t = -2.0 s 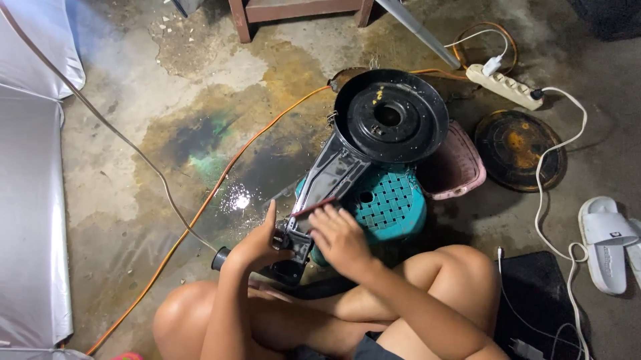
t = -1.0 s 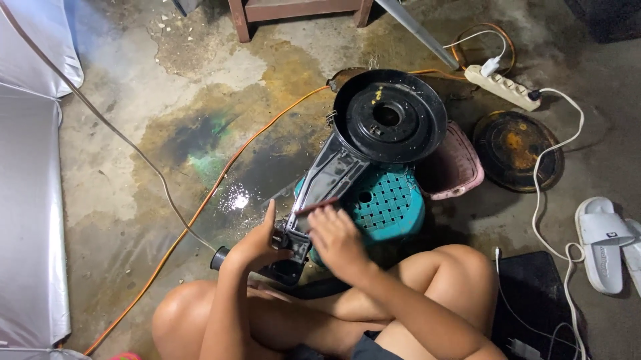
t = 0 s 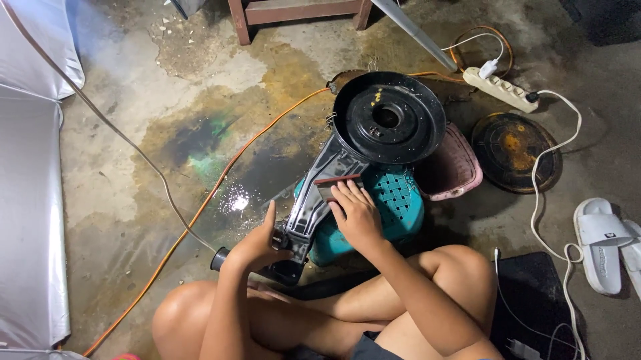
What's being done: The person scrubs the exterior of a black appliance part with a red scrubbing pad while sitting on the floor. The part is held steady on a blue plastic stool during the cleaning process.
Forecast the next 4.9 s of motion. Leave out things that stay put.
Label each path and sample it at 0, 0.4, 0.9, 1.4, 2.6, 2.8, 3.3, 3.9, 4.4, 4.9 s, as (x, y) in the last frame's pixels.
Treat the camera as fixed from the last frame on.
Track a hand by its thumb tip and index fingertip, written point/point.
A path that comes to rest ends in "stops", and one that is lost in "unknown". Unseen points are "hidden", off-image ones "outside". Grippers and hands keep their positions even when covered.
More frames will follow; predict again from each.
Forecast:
red scrubbing pad: (339, 184) (310, 211) (316, 200) (316, 201) (322, 182) (308, 204) (315, 192) (299, 206) (290, 191) (366, 184)
left hand: (288, 258)/(269, 204) (290, 258)/(269, 202) (289, 257)/(270, 202) (289, 258)/(269, 203) (290, 258)/(269, 202) (290, 259)/(270, 203) (292, 259)/(270, 203) (280, 259)/(261, 202) (250, 254)/(234, 196) (350, 272)/(319, 220)
right hand: (331, 204)/(332, 188) (305, 235)/(302, 218) (307, 231)/(304, 210) (305, 225)/(312, 215) (314, 202)/(310, 190) (301, 228)/(295, 216) (312, 210)/(308, 200) (293, 230)/(287, 218) (282, 211)/(278, 199) (363, 208)/(358, 194)

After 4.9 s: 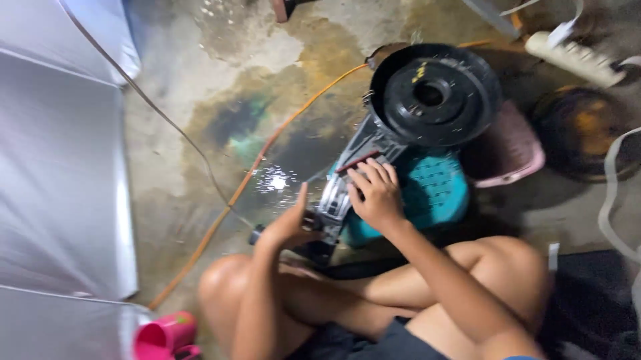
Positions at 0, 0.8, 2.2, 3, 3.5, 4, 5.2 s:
red scrubbing pad: (359, 165) (369, 184) (347, 157) (346, 160) (346, 156) (346, 161) (368, 155)
left hand: (318, 238)/(304, 184) (346, 244)/(323, 184) (323, 237)/(301, 204) (337, 238)/(312, 181) (326, 229)/(309, 186) (332, 226)/(318, 185) (328, 223)/(314, 181)
right hand: (349, 185)/(349, 171) (361, 209)/(356, 198) (330, 170)/(334, 156) (329, 178)/(332, 159) (333, 182)/(336, 160) (329, 197)/(333, 167) (348, 182)/(353, 161)

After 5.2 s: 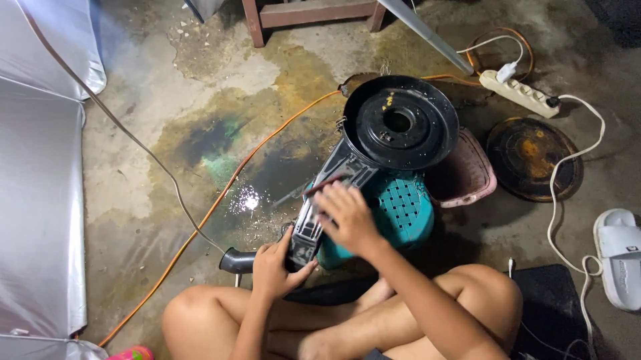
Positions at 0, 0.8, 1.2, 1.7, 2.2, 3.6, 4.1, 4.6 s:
red scrubbing pad: (330, 185) (327, 185) (327, 185) (308, 215) (320, 199) (318, 207) (306, 217) (322, 192)
right hand: (316, 219)/(317, 196) (311, 221)/(317, 193) (311, 227)/(316, 192) (307, 263)/(302, 222) (313, 239)/(310, 212) (303, 255)/(304, 217) (304, 256)/(300, 225) (312, 228)/(310, 198)

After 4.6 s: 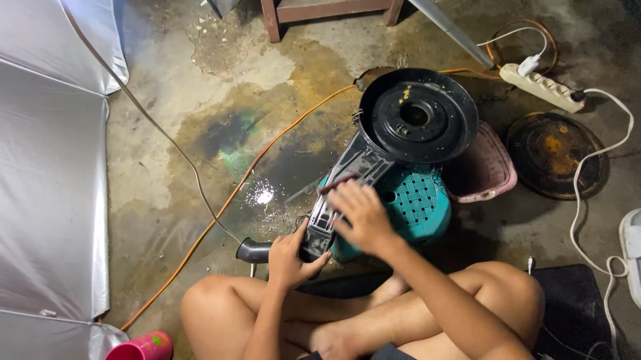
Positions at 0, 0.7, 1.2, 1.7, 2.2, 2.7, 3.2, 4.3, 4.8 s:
red scrubbing pad: (340, 186) (325, 209) (340, 187) (357, 174) (356, 179) (337, 202) (330, 206) (348, 179) (329, 197)
right hand: (330, 222)/(329, 193) (319, 251)/(319, 216) (327, 226)/(328, 195) (340, 204)/(346, 177) (336, 213)/(345, 183) (321, 242)/(328, 207) (320, 243)/(324, 212) (328, 215)/(337, 185) (314, 240)/(318, 204)

